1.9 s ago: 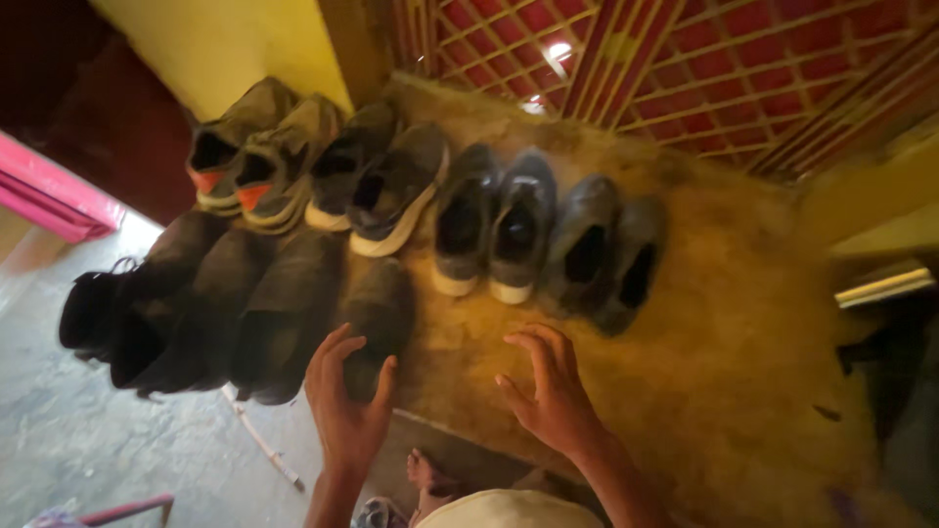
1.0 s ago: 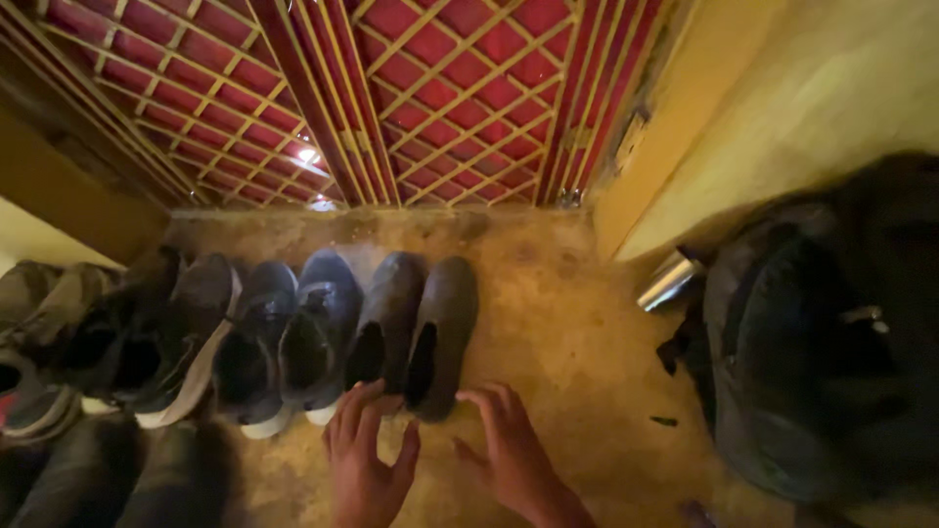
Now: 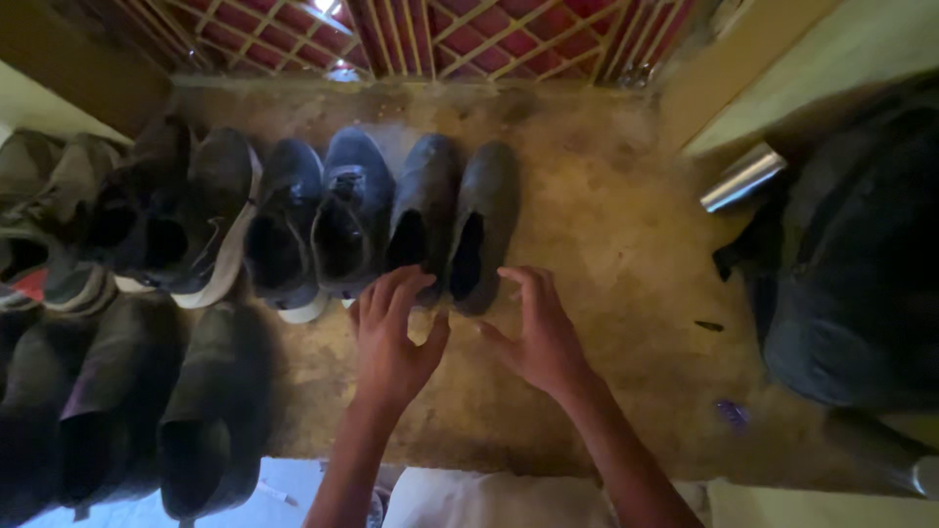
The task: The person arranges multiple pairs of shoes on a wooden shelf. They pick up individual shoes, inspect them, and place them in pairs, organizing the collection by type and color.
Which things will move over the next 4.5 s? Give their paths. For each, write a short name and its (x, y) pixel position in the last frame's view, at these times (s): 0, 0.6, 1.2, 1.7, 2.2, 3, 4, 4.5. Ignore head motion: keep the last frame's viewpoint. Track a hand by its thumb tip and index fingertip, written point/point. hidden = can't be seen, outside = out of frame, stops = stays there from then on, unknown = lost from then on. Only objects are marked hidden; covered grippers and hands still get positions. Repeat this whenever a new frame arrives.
dark slip-on shoe: (484, 227) (484, 227) (484, 227) (484, 227) (482, 221) (633, 169) (632, 166) (638, 155)
dark slip-on shoe: (421, 217) (421, 217) (421, 217) (421, 217) (416, 220) (421, 219) (497, 173) (570, 147)
left hand: (443, 316)/(429, 277) (401, 311)/(386, 272) (391, 309)/(372, 269) (391, 308)/(379, 278) (408, 301)/(390, 277) (418, 295)/(390, 272) (488, 254)/(463, 225) (572, 228)/(565, 199)
right hand: (483, 327)/(504, 267) (448, 323)/(464, 260) (441, 321)/(469, 263) (445, 324)/(467, 269) (462, 304)/(487, 275) (617, 231)/(648, 207) (610, 226)/(641, 196) (612, 227)/(642, 195)

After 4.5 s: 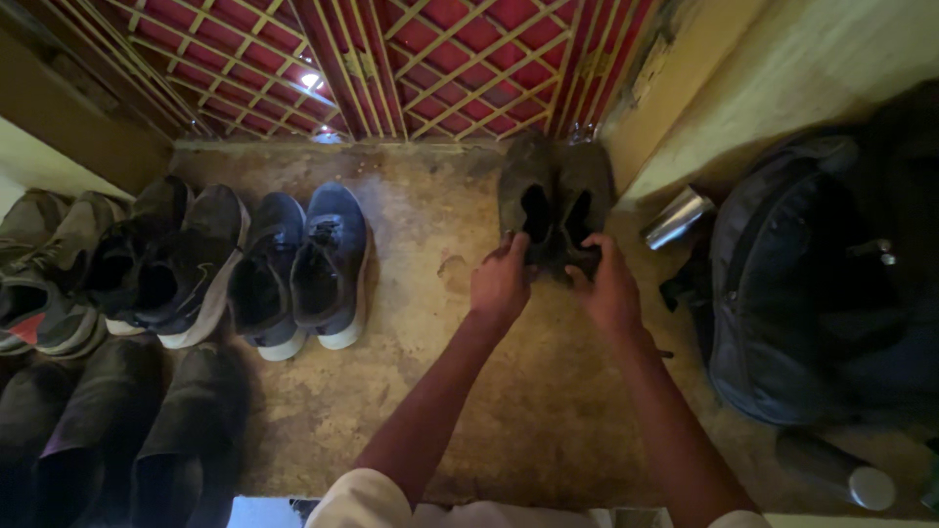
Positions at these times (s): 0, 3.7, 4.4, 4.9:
dark slip-on shoe: (587, 205) (567, 210) stops
grey sneaker with orange heel: (70, 274) (26, 292) outside (130, 167)
left hand: (533, 270)/(525, 244) (16, 313)/(11, 302) outside (115, 213)/(104, 194)
right hand: (569, 268)/(592, 240) (526, 323)/(550, 300) (520, 317)/(540, 291) (538, 316)/(558, 292)

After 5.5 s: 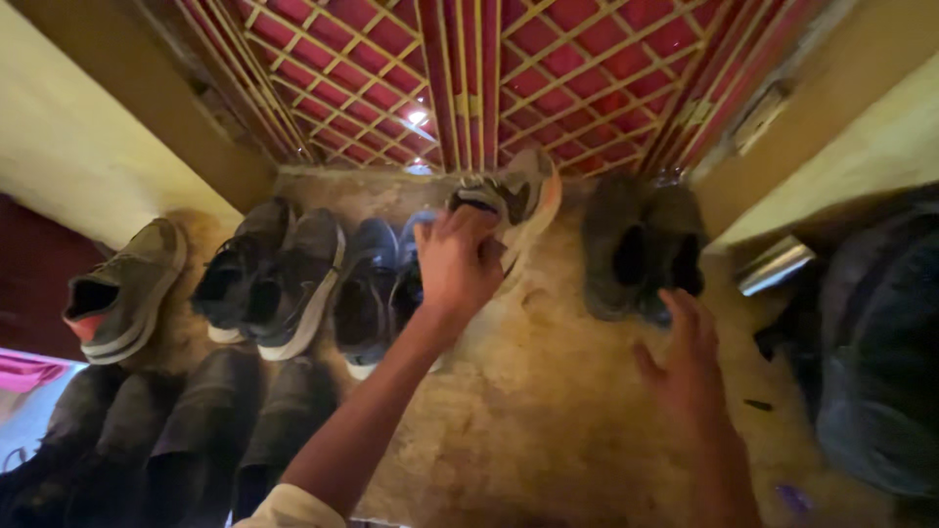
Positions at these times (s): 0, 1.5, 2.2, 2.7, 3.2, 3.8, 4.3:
grey sneaker with orange heel: (506, 213) (549, 240) stops
grey sneaker with orange heel: (126, 290) (126, 290) (126, 290) (125, 300) (135, 271) (344, 210) (465, 210)
left hand: (487, 245)/(493, 227) (469, 266)/(457, 245) (151, 318)/(97, 311) (110, 328)/(87, 323) (76, 266)/(60, 260) (284, 203)/(269, 181) (439, 217)/(429, 197)
right hand: (635, 345)/(665, 297) (522, 351)/(527, 297) (389, 362)/(380, 323) (400, 362)/(390, 321) (444, 347)/(445, 310) (410, 369)/(440, 303) (442, 379)/(454, 343)

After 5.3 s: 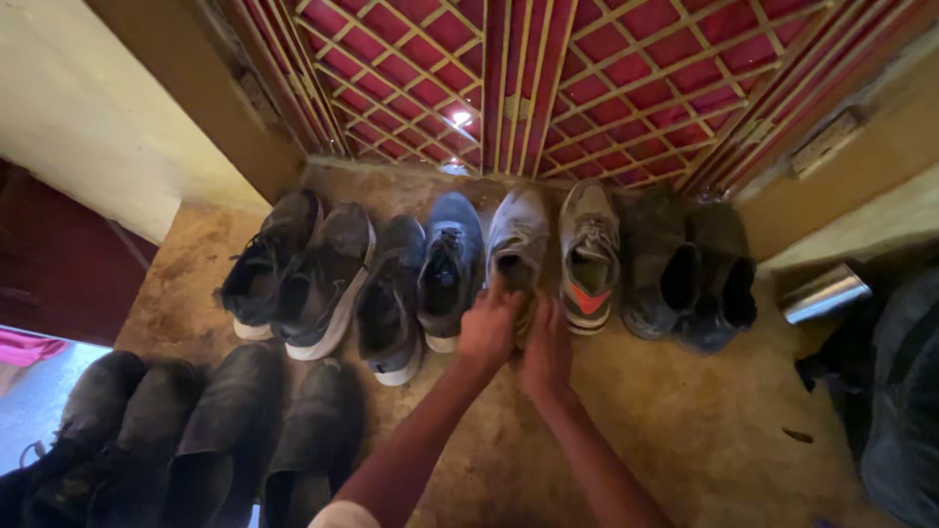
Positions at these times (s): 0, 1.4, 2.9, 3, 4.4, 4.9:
blue sneaker with white sole: (449, 270) (449, 270) (460, 232) (461, 239) (452, 250) (452, 250)
blue sneaker with white sole: (390, 299) (390, 299) (390, 299) (390, 299) (405, 254) (412, 232)
left hand: (513, 313)/(520, 297) (524, 316)/(528, 294) (446, 303)/(448, 275) (441, 299)/(446, 270) (386, 310)/(385, 300) (392, 289)/(389, 271)

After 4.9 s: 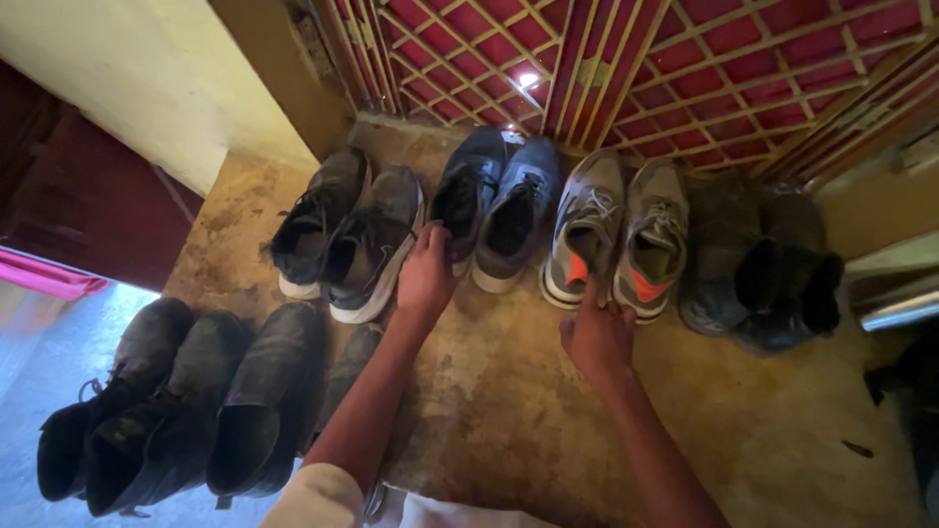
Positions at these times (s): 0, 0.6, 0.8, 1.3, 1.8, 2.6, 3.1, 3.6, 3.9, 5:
left hand: (446, 254)/(445, 236) (451, 271)/(442, 238) stops

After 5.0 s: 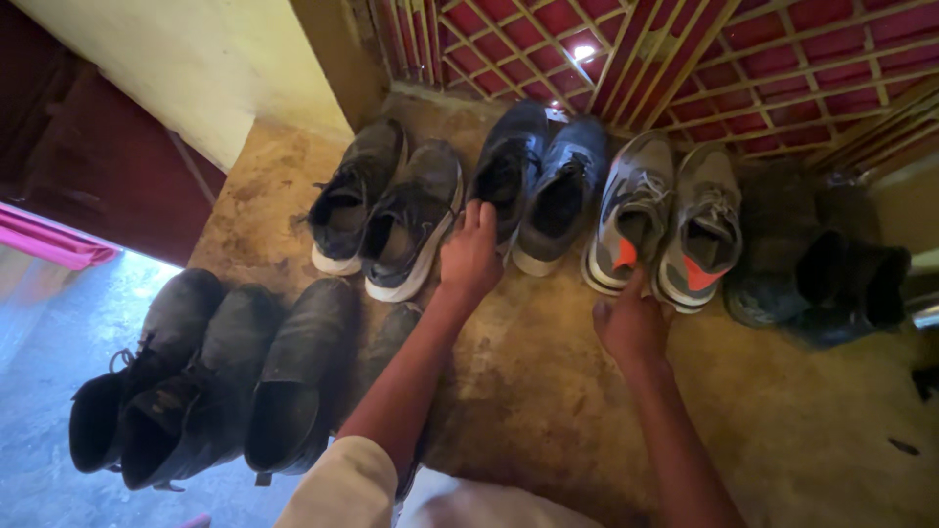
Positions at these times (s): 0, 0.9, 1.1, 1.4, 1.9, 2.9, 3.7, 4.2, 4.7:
black sneaker with white sole: (414, 220) (414, 220) (414, 220) (414, 220) (414, 220) (428, 167) (442, 142) (446, 144) (446, 152)
left hand: (491, 251)/(488, 215) (494, 251)/(488, 214) (497, 249)/(488, 213) (501, 249)/(488, 216) (494, 244)/(476, 218) (400, 172)/(402, 181) (435, 191)/(423, 183) (448, 193)/(447, 188) (448, 203)/(438, 184)

